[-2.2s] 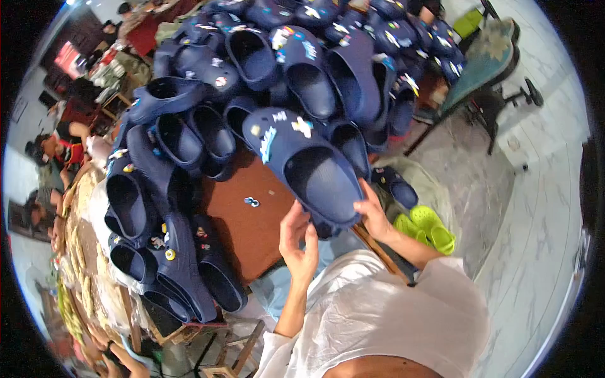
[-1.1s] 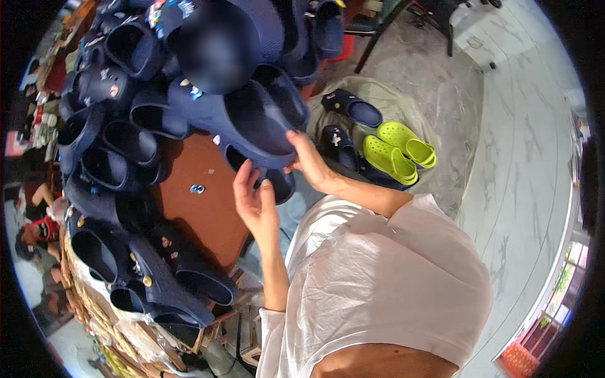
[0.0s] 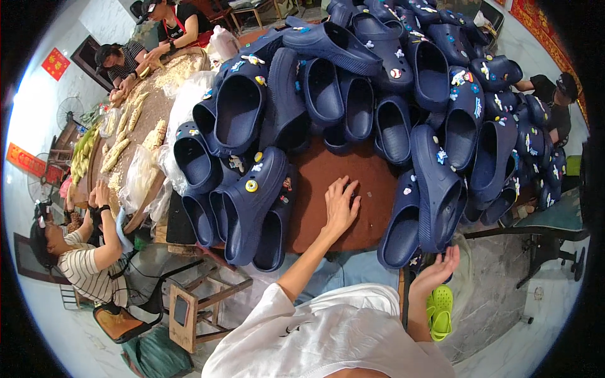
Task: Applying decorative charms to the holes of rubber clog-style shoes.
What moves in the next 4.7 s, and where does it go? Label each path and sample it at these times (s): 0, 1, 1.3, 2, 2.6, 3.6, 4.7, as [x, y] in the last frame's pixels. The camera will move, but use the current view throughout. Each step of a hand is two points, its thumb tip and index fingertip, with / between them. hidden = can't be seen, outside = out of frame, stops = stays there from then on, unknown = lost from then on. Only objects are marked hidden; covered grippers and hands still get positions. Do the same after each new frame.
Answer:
navy clog with open holes: [463, 115] [463, 115] [463, 115] [463, 115] [466, 92] [348, 210] [347, 215]
blue lettering charm: [477, 107] [477, 107] [477, 107] [477, 107] [490, 109] [361, 198] hidden
white cartoon character charm: [458, 78] [458, 78] [458, 78] [458, 78] [450, 62] [332, 178] [332, 178]
red and orange rainbow charm: hidden hidden hidden hidden [468, 55] [342, 173] [342, 173]
blue and white figure charm: hidden hidden hidden hidden [449, 99] [333, 200] hidden
left hand: [355, 198]/[353, 181] [333, 223]/[341, 212] [327, 225]/[338, 211] [328, 223]/[339, 211] [323, 217]/[334, 205] [324, 205]/[325, 195] [334, 193]/[335, 185]
right hand: [453, 262]/[456, 246] [347, 242]/[354, 222] [349, 241]/[350, 222] [466, 108]/[456, 110] [478, 130]/[470, 127] [349, 222]/[344, 223] [358, 198]/[364, 192]

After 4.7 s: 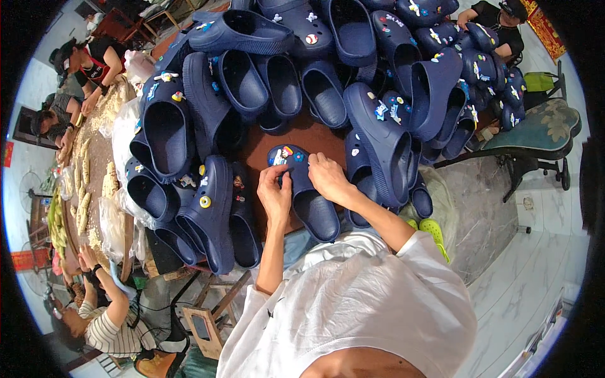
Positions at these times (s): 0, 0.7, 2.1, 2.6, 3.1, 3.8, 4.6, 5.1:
blue lettering charm: hidden hidden hidden [300, 167] [268, 194] hidden hidden hidden
left hand: [286, 174]/[284, 167] [292, 175]/[275, 172] [285, 182]/[284, 178] [268, 193]/[267, 186] [270, 193]/[269, 187] [274, 178]/[264, 167] [282, 167]/[273, 153] [283, 166]/[277, 156]
right hand: [310, 170]/[314, 163] [309, 170]/[321, 162] [315, 165]/[322, 165] [303, 167]/[307, 160] [275, 188]/[272, 182] [290, 158]/[286, 145] [291, 155]/[289, 148] [291, 155]/[282, 144]

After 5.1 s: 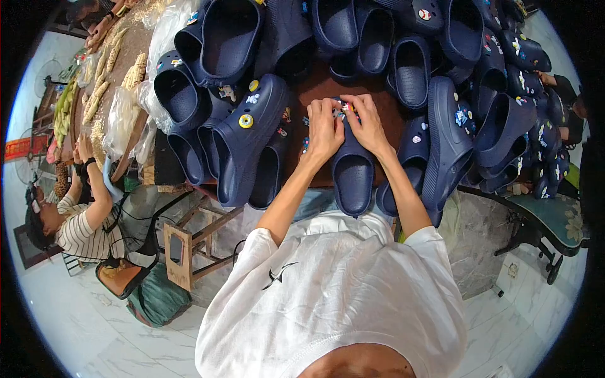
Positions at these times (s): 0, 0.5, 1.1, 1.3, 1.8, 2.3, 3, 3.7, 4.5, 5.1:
navy clog with open holes: [352, 158] [354, 159] [352, 162] [352, 160] [351, 155] [352, 157] [349, 158] [348, 153] [363, 149] [388, 153]
white cartoon character charm: [338, 112] [337, 114] [335, 114] [335, 113] [320, 121] [306, 128] [306, 128] [306, 128] [306, 128] hidden
left hand: [337, 118]/[337, 105] [335, 118]/[328, 103] [343, 120]/[342, 109] [339, 119]/[335, 109] [326, 129]/[323, 114] [347, 131]/[337, 111] [333, 130]/[326, 114] [364, 146]/[344, 120] [343, 151]/[344, 125] [369, 147]/[368, 117]
right hand: [350, 111]/[346, 97] [345, 116]/[338, 105] [352, 133]/[353, 118] [352, 134]/[353, 118] [353, 115]/[364, 109] [361, 113]/[362, 109] [341, 110]/[354, 99] [356, 98]/[356, 94] [376, 165]/[372, 156] [450, 187]/[460, 181]

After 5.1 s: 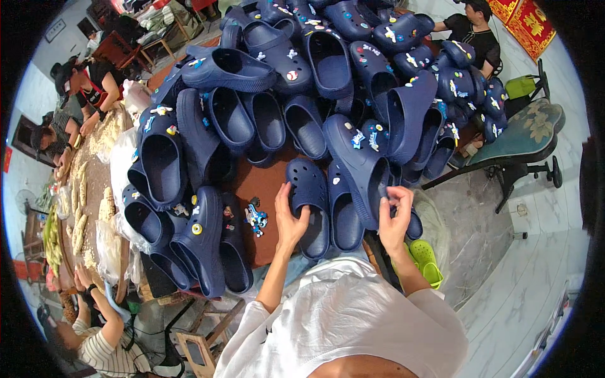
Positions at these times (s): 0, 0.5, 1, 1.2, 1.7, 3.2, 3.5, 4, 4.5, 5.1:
navy clog with lettering and white charm: [359, 168] [360, 168] [361, 170] [360, 169] [357, 176] [350, 174] [351, 174] [353, 173] [361, 173] [374, 181]
navy clog with small white and yellow charms: [409, 115] [410, 115] [425, 105] [415, 107] [411, 113] stops
navy clog with daisy and lettering: [377, 142] [377, 142] [377, 142] [377, 142] [377, 142] [394, 196] [393, 206] [392, 221] [310, 206] [265, 214]
left hand: [305, 206]/[292, 184] [373, 232]/[375, 199] [376, 233]/[375, 198] [381, 227]/[368, 191] [345, 220]/[333, 184] [327, 201]/[321, 183] [327, 197]/[321, 181] [338, 206]/[321, 185] [297, 226]/[279, 192] [257, 228]/[242, 211]
right hand: [384, 200]/[389, 189] [390, 151]/[424, 140] [431, 128]/[450, 125] [416, 135]/[433, 127] [396, 195]/[408, 188] [399, 219]/[403, 206] [397, 237]/[402, 218] [388, 267]/[405, 245] [340, 254]/[351, 220] [383, 216]/[392, 204]

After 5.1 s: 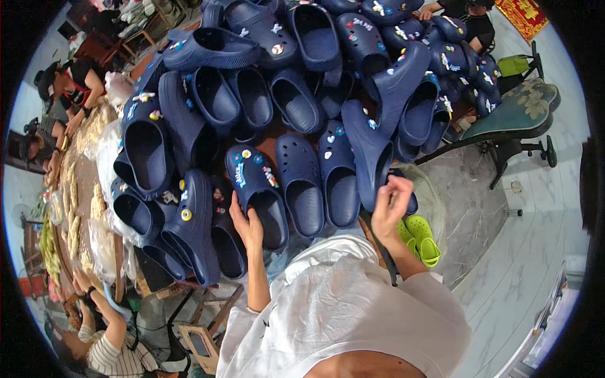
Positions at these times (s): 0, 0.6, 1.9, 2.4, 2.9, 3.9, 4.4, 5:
navy clog with lettering and white charm: [369, 153] [369, 158] [379, 151] [382, 144] [381, 143] [379, 146] [379, 138] [380, 138]
left hand: [250, 209]/[233, 192] [347, 215]/[351, 194] [380, 212]/[388, 204] [379, 195]/[384, 189] [376, 194]/[379, 189] [364, 204]/[362, 183] [361, 174]/[347, 160] [347, 162]/[351, 167]
right hand: [379, 189]/[388, 177] [386, 160]/[392, 151] [405, 89]/[427, 79] [415, 87]/[426, 78] [411, 76]/[421, 70] [419, 139]/[432, 132] [365, 147]/[372, 136] [365, 143]/[369, 138]

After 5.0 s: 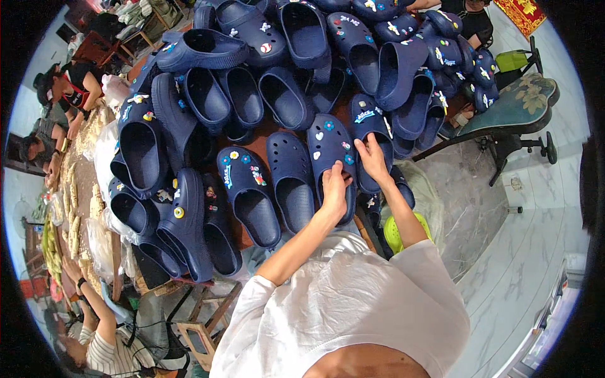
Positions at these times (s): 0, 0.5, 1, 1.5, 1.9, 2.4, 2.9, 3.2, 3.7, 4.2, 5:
navy clog with lettering and white charm: [372, 134] [375, 177] stops
navy clog with small white and yellow charms: [400, 73] [400, 73] [400, 73] [402, 62] [405, 62] [397, 67] [397, 67] [397, 67] [405, 65] [405, 65] [416, 74]
navy clog with heart and blue flowers: [332, 163] [359, 124] [362, 116] [368, 114] [375, 107] [363, 105] [357, 102] [358, 101] [363, 97] stops
left hand: [338, 160]/[342, 164] [336, 118]/[348, 119] [332, 100]/[347, 99] [335, 95]/[351, 94] [346, 88]/[364, 92] [354, 86]/[361, 89] [341, 119]/[351, 117] [368, 126]/[367, 116] [373, 144]/[372, 127] [376, 145]/[373, 127] [382, 144]/[379, 126]
right hand: [357, 140]/[361, 135] [384, 144]/[375, 141] [392, 112]/[405, 82] [400, 97]/[405, 73] [403, 102]/[407, 82] [357, 151]/[373, 120] [352, 139]/[352, 113] [367, 141]/[376, 114] [398, 87]/[420, 78] [405, 80]/[421, 72] [447, 93]/[440, 83]

